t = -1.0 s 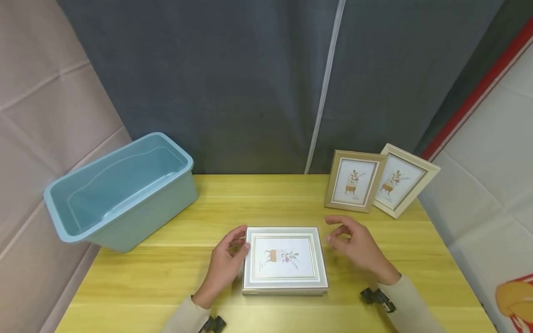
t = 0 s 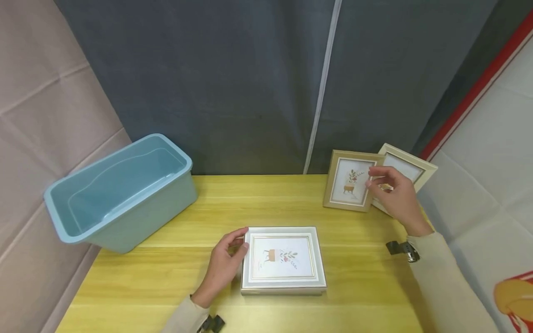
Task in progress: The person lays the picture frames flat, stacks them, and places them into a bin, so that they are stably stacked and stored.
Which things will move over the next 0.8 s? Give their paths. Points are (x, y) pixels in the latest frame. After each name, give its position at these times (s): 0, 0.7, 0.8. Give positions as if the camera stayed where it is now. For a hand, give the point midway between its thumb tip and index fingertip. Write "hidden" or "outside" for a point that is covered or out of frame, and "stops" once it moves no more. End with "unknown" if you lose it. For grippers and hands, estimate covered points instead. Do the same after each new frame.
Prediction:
right hand: (370, 178) (383, 162) (382, 161)

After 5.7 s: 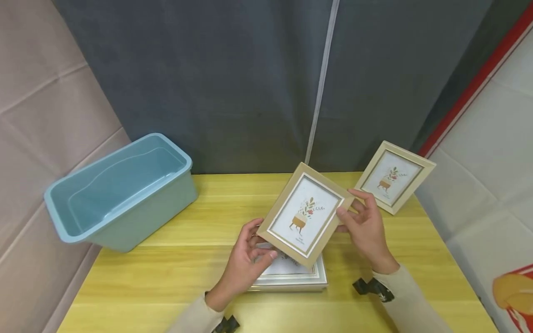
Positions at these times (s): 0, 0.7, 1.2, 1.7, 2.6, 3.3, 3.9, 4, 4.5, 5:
tan wooden picture frame: (305, 216) (301, 218) (293, 235) (289, 240) (284, 249) stops
left hand: (269, 236) (262, 232) (252, 235) (249, 237) (247, 241) stops
right hand: (345, 202) (340, 213) (330, 225) (323, 234) (317, 245) (317, 247) (325, 232) (330, 227) (354, 206) (380, 190)

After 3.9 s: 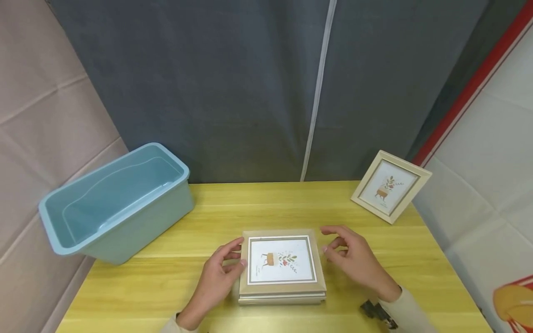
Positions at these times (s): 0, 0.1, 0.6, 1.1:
right hand: (322, 241) (327, 236) (350, 215) (376, 199)

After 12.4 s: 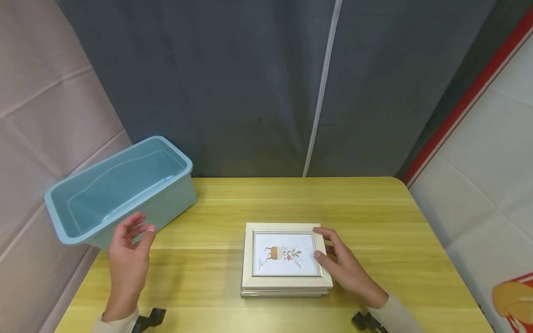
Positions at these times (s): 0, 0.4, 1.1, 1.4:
left hand: (144, 220) (101, 223) (65, 224) (65, 226)

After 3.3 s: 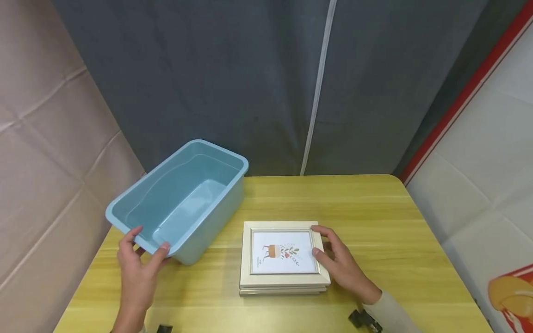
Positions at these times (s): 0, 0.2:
blue plastic bin: (181, 202) (193, 200)
left hand: (150, 238) (160, 232)

